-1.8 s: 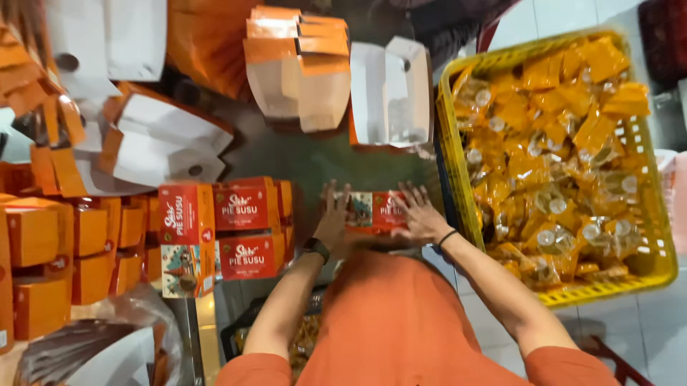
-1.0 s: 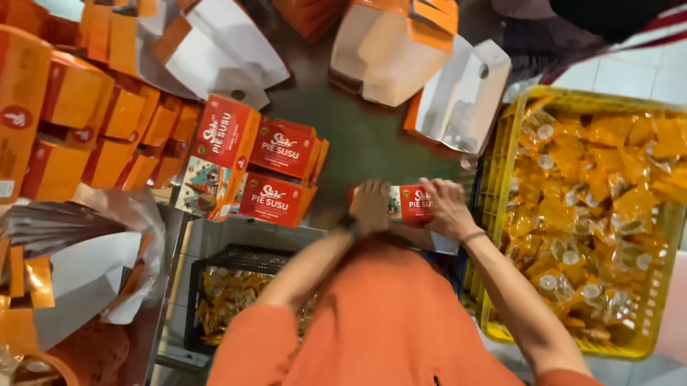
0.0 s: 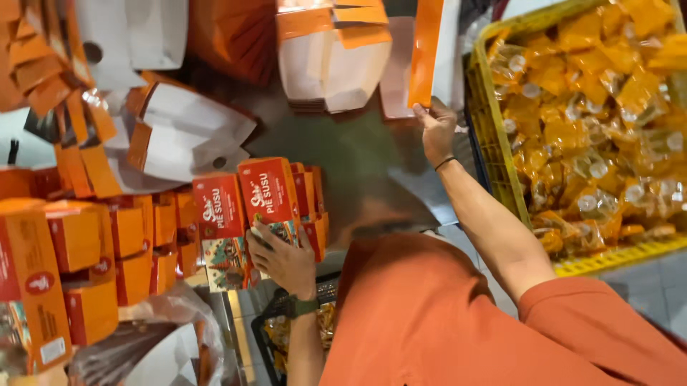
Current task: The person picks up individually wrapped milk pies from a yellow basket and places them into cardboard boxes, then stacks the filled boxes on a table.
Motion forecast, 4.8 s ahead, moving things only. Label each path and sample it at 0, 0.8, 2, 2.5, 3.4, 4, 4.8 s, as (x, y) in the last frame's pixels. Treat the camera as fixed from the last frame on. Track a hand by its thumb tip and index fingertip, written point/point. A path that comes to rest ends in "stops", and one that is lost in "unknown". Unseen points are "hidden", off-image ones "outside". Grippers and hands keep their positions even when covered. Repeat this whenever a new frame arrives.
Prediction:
Pie Susu box with white interior: (438, 54) (417, 169) (401, 168) (401, 168) (401, 168) (401, 168) (406, 183)
bunch of orange wrapped milk pies: hidden hidden (602, 162) (514, 169) (440, 176) (406, 185) (398, 203)
left hand: (303, 224)/(256, 222) (476, 185)/(480, 177) (579, 177)/(571, 149) (474, 159)/(476, 158) (411, 169)/(410, 162) (393, 184)/(384, 172) (365, 208)/(368, 210)
right hand: (414, 105)/(414, 103) (566, 205)/(567, 195) (642, 169)/(636, 174) (568, 174)/(572, 168) (483, 170)/(481, 178) (404, 197)/(409, 168) (399, 200)/(419, 200)

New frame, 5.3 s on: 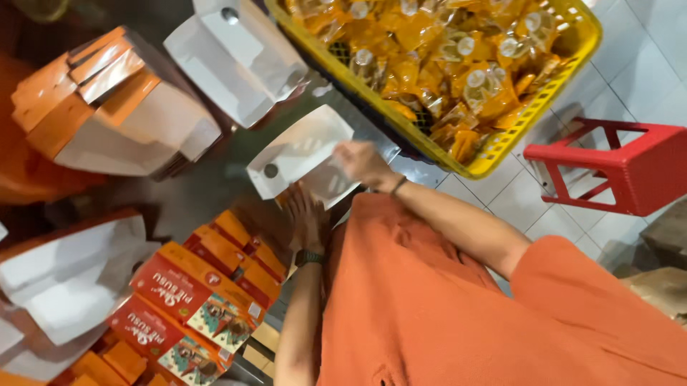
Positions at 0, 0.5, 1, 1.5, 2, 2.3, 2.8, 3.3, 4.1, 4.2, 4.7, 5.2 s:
bunch of orange wrapped milk pies: hidden hidden (462, 124) (463, 72) (453, 45) (417, 76) (386, 92) (350, 173) (319, 186) (315, 186) stops
left hand: (314, 198)/(301, 182) (435, 132)/(442, 121) (457, 125)/(456, 130) (443, 75)/(439, 75) (441, 72)/(423, 52) (412, 77)/(403, 66) (345, 95)/(378, 98) (333, 162)/(335, 147) (312, 204)/(294, 189) (312, 207)/(293, 191) (311, 205)/(290, 191) (382, 154)/(378, 136)
right hand: (337, 152)/(334, 155) (462, 92)/(478, 83) (472, 136)/(467, 133) (480, 57)/(480, 54) (501, 32)/(501, 30) (515, 33)/(512, 41) (493, 60)/(509, 54) (335, 165)/(329, 161) (331, 200)/(337, 179) (332, 194)/(334, 176) (330, 201)/(337, 185) (478, 77)/(502, 61)

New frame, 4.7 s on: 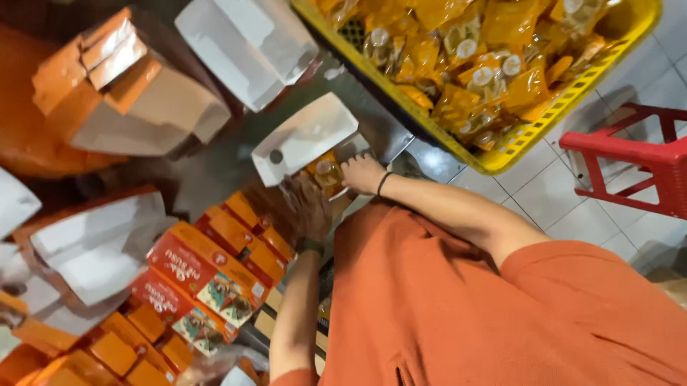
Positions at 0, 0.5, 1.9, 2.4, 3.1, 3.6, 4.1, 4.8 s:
Pie Susu box with white interior: (311, 148) (308, 151) (308, 151) (308, 151) (308, 151) (311, 154) (313, 148) (326, 164)
bunch of orange wrapped milk pies: hidden hidden (470, 87) (408, 103) (364, 171) (352, 153) (347, 151) hidden
left hand: (321, 188)/(301, 173) (394, 142)/(390, 122) (459, 83)/(456, 92) (389, 94)/(397, 108) (343, 164)/(352, 149) (327, 185)/(300, 172) (319, 180)/(290, 174) (286, 186)/(280, 176)
right hand: (342, 185)/(350, 169) (508, 60)/(538, 42) (470, 60)/(468, 57) (561, 3)/(546, 19) (359, 166)/(342, 152) (351, 149)/(353, 133) (350, 151)/(340, 144) (344, 131)/(337, 127)

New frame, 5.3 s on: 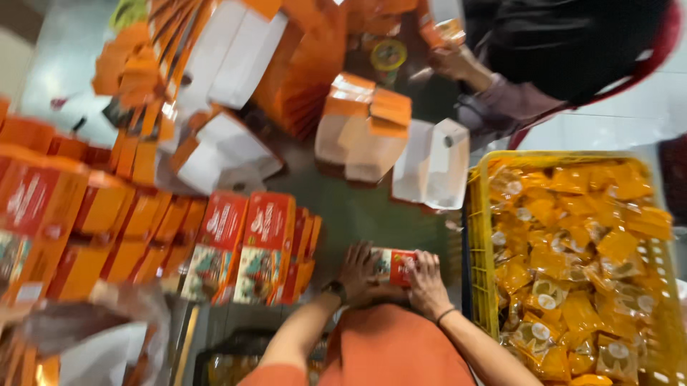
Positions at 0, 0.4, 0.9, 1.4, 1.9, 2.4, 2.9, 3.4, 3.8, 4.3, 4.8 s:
Pie Susu box with white interior: (392, 267) (391, 270) (279, 219) (256, 228) stops
open orange and white cardboard box: (362, 137) (362, 137) (362, 137) (362, 137) (371, 150) (422, 254) (406, 276) stops
bunch of orange wrapped milk pies: hidden hidden hidden hidden hidden hidden hidden hidden hidden (554, 269) (577, 303)
left hand: (389, 290)/(385, 257) (384, 263)/(377, 254) (286, 279)/(266, 255) (280, 297)/(256, 272) (297, 266)/(279, 239) (373, 261)/(368, 239) (381, 267)/(387, 266) (508, 304)/(530, 275) (538, 300)/(541, 285) (547, 266)/(544, 258) (540, 303)/(543, 295)
right hand: (409, 283)/(405, 258) (412, 296)/(401, 246) (312, 260)/(302, 203) (306, 206)/(308, 189) (419, 157)/(422, 154) (394, 223)/(393, 206) (555, 312)/(578, 308) (551, 301)/(567, 303) (673, 270)/(678, 272) (635, 294)/(644, 303) (594, 303)/(601, 308)

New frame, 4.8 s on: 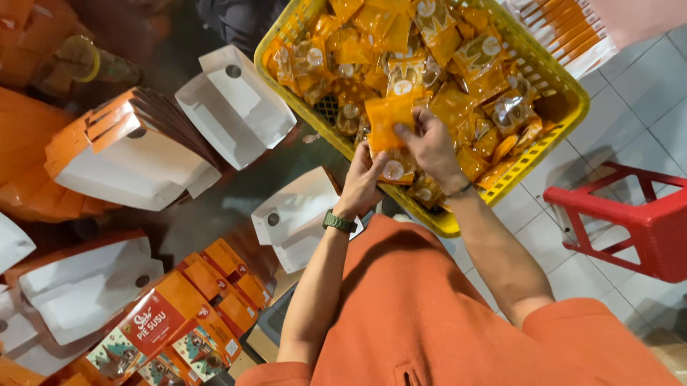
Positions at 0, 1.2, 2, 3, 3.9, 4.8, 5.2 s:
open orange and white cardboard box: (301, 220) (301, 220) (301, 220) (321, 195) (301, 202) stops
bunch of orange wrapped milk pies: (393, 131) (264, 220) (258, 227) (320, 224) hidden hidden hidden
bunch of orange wrapped milk pies: hidden hidden hidden hidden hidden (376, 106) (365, 140)
left hand: (379, 154)/(381, 140) (258, 225)/(254, 221) (250, 225)/(263, 217) (295, 237)/(290, 232) (331, 169)/(329, 183) (371, 93)/(369, 96) (376, 117)/(378, 104)
right hand: (387, 129)/(399, 125) (274, 228)/(286, 212) (258, 241)/(258, 201) (323, 215)/(338, 215) (393, 77)/(428, 69) (448, 100)/(444, 111) (369, 136)/(372, 128)

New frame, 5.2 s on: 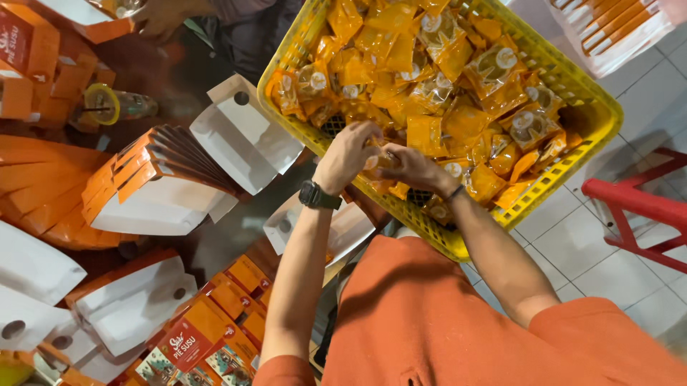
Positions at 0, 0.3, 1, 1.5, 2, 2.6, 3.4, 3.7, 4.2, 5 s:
open orange and white cardboard box: (317, 228) (317, 228) (317, 228) (318, 219) (313, 220) (306, 217) stops
bunch of orange wrapped milk pies: (376, 161) (358, 157) (353, 184) (347, 226) (320, 241) (324, 229) stops
bunch of orange wrapped milk pies: hidden hidden hidden hidden hidden hidden hidden (411, 123) (399, 150) (340, 218)
left hand: (380, 149)/(382, 135) (364, 148)/(356, 148) (317, 203)/(315, 185) (281, 267)/(297, 267) (289, 278)/(289, 271) (430, 231)/(432, 181) (438, 145)/(431, 111) (402, 131)/(396, 115) (380, 163)/(386, 139) (319, 252)/(292, 242)
right hand: (373, 172)/(377, 161) (377, 138)/(373, 139) (351, 181)/(354, 175) (320, 237)/(342, 229) (289, 264)/(291, 239) (445, 182)/(392, 156) (509, 83)/(520, 100) (531, 110)/(534, 121) (417, 206)/(408, 191) (338, 223)/(348, 205)

